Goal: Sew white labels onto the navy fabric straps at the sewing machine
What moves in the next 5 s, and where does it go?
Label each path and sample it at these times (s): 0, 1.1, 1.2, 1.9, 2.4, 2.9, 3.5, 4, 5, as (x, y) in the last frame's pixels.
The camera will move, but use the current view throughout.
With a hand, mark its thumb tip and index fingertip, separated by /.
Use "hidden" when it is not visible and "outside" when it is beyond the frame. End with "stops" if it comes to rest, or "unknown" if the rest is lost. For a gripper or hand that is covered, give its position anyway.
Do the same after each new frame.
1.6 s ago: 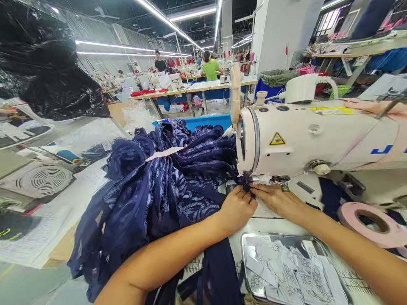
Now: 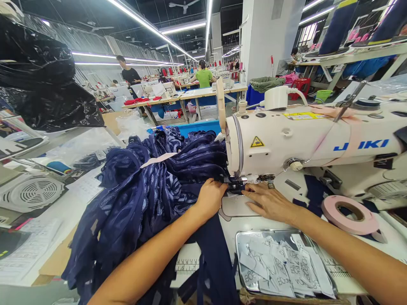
navy fabric strap: (233, 186) (234, 184) (233, 183) (231, 183) (226, 184) (225, 179) (225, 175) hidden hidden
left hand: (219, 190)/(225, 190) (235, 198)/(238, 196) (233, 201)/(239, 196) (228, 202)/(237, 192) (230, 196)/(229, 191) (230, 190)/(229, 184) (230, 189)/(231, 184) (231, 189)/(234, 183) (232, 185)/(233, 182)
right hand: (248, 201)/(242, 193) (251, 197)/(240, 196) (251, 198)/(241, 196) (246, 199)/(240, 192) (247, 194)/(241, 186) (247, 199)/(245, 194) (260, 196)/(249, 196) (257, 199)/(250, 201) (255, 197)/(248, 199)

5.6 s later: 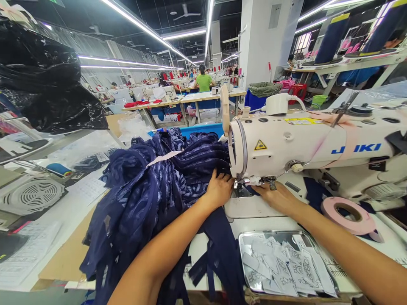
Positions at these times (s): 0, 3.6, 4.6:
metal bobbin case: hidden (293, 294) (268, 250)
left hand: (231, 187)/(234, 182) (240, 289)/(237, 260) (272, 261)/(269, 256)
right hand: (262, 189)/(251, 189) (266, 216)/(258, 219) (274, 253)/(259, 241)

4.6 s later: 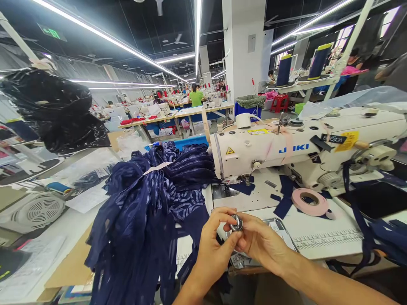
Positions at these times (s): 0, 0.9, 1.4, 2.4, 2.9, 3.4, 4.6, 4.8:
metal bobbin case: (237, 224) (244, 199) (245, 202) stops
empty metal bobbin: (237, 223) (315, 186) hidden hidden hidden hidden hidden hidden
left hand: (239, 231)/(237, 228) (240, 203)/(247, 193) (246, 209)/(250, 193) (242, 207)/(249, 196) (247, 215)/(254, 201) (242, 205)/(251, 198) stops
right hand: (239, 224)/(231, 218) (326, 180)/(301, 182) (281, 108)/(282, 109) (290, 115)/(295, 121) unknown

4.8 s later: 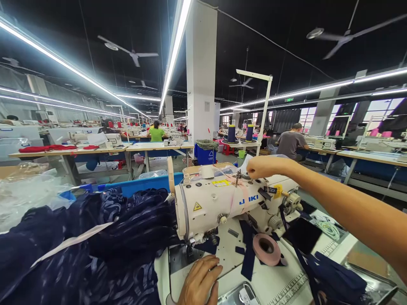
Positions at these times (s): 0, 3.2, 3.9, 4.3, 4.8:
metal bobbin case: (217, 273) (217, 273) (217, 273) (229, 272) (248, 271)
metal bobbin with navy thread: hidden hidden hidden (260, 264) (250, 270)

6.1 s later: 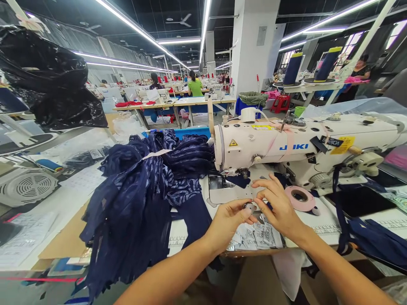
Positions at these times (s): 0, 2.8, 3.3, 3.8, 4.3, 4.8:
small navy fabric scrap: (238, 180) (238, 180) (238, 180) (232, 183) (231, 184) (232, 190)

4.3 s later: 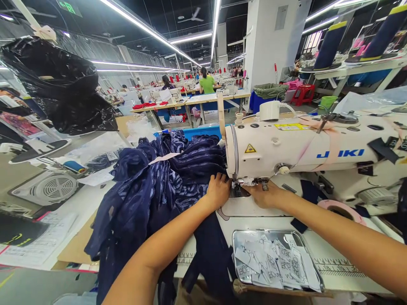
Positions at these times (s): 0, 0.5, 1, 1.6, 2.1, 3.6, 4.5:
small navy fabric scrap: (245, 191) (247, 198) (246, 198) (245, 196) (244, 195) (248, 190) (255, 186)
left hand: (227, 188)/(229, 183) (231, 191)/(232, 186) (231, 192)/(233, 185) (231, 191)/(233, 186) (231, 191)/(233, 186) (200, 251)/(211, 245) (214, 266)/(223, 263)
right hand: (255, 195)/(239, 189) (255, 197)/(244, 194) (251, 207)/(244, 198) (253, 199)/(250, 201) (253, 200)/(248, 200) (253, 190)/(252, 188) (298, 247)/(300, 248)

